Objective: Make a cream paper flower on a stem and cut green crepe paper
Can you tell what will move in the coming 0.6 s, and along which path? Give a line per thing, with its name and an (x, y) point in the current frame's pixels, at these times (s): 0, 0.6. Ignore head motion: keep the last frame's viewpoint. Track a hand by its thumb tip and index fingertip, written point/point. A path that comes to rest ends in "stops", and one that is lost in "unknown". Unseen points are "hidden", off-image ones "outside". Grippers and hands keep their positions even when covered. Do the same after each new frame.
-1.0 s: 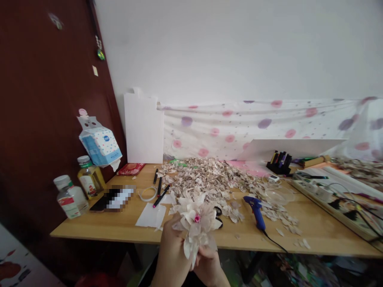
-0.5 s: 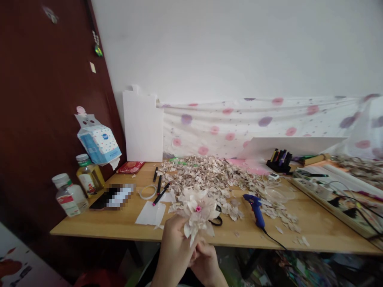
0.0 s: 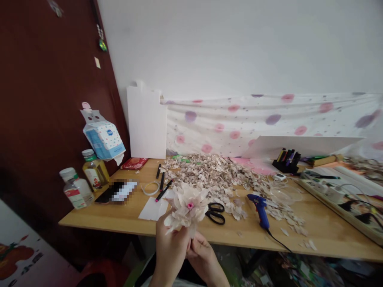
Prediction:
cream paper flower on a stem: (189, 209) (186, 195)
right hand: (195, 241)/(188, 253) (180, 241)/(172, 241)

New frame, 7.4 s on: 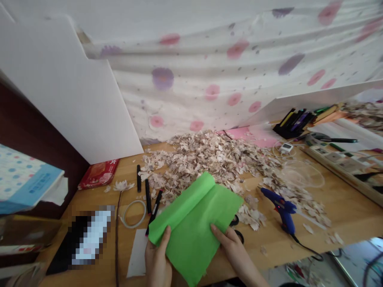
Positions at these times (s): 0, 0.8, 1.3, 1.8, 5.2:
green crepe paper roll: (184, 207) (179, 210) (188, 226) (175, 231) (178, 205)
left hand: (168, 225)/(165, 220) (159, 233)/(151, 233) (165, 272)/(174, 267) (185, 265)/(171, 258) (188, 199)/(184, 189)
right hand: (211, 224)/(204, 224) (217, 233)/(209, 234) (215, 228)/(210, 225) (213, 218)/(200, 219) unknown

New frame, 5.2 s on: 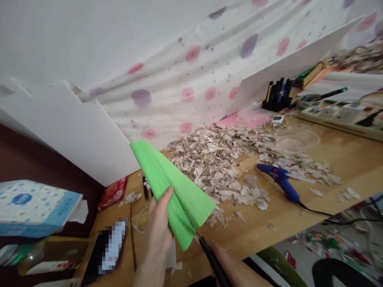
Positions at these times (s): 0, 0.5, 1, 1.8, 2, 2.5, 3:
green crepe paper roll: (165, 194) (168, 200) (170, 204) (174, 210) (181, 215) (183, 217) (182, 214)
black scissors: hidden hidden (208, 245) (210, 244) (209, 238) (204, 225) (204, 220)
left hand: (172, 186)/(169, 180) (174, 193)/(173, 186) (176, 194)/(174, 190) (183, 199)/(178, 198) (190, 203)/(187, 201) (192, 210)/(188, 207) (190, 214)/(189, 208)

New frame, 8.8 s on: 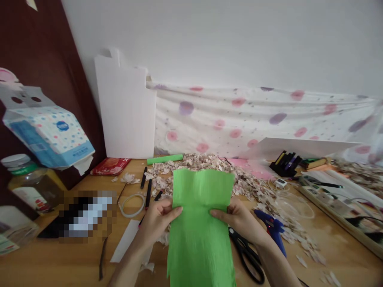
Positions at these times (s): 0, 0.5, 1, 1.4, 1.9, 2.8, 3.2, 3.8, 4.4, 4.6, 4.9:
green crepe paper piece: (200, 227) (191, 237) (181, 237) (192, 240) (177, 223) (182, 232) (193, 244) (187, 233) (197, 220) (198, 223) (199, 224)
left hand: (185, 208)/(185, 209) (175, 203)/(180, 205) (180, 211)/(184, 212) (185, 204)/(190, 205) (178, 200)/(182, 200) (185, 205)/(190, 186) (194, 202)/(198, 208) (179, 194)/(177, 206) (173, 205)/(177, 202) (172, 208)/(177, 204) (176, 206)/(177, 216)
right hand: (209, 212)/(204, 212) (208, 211)/(202, 219) (218, 211)/(207, 196) (199, 217)/(213, 226) (202, 210)/(199, 180) (189, 211)/(188, 218) (194, 217)/(200, 230) (210, 222)/(211, 220) (215, 203)/(217, 222) (219, 206)/(223, 227) (221, 208)/(224, 228)

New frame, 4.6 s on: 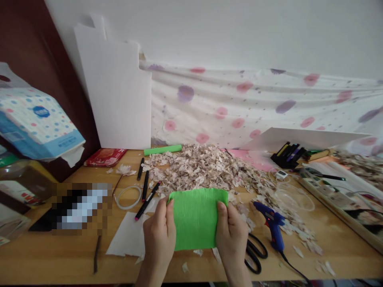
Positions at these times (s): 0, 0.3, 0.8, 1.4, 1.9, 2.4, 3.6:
green crepe paper piece: (196, 219) (198, 221) (194, 223) (190, 215) (191, 212) (195, 222) (190, 214)
left hand: (169, 204)/(174, 200) (172, 202)/(174, 212) (171, 202)/(172, 217) (181, 211)/(185, 207) (183, 217)/(187, 210) (169, 206)/(173, 215) (182, 218)/(177, 207)
right hand: (219, 202)/(223, 223) (222, 204)/(224, 225) (213, 202)/(217, 220) (195, 225)/(188, 209) (194, 230)/(190, 207) (213, 216)/(208, 223) (209, 212)/(203, 215)

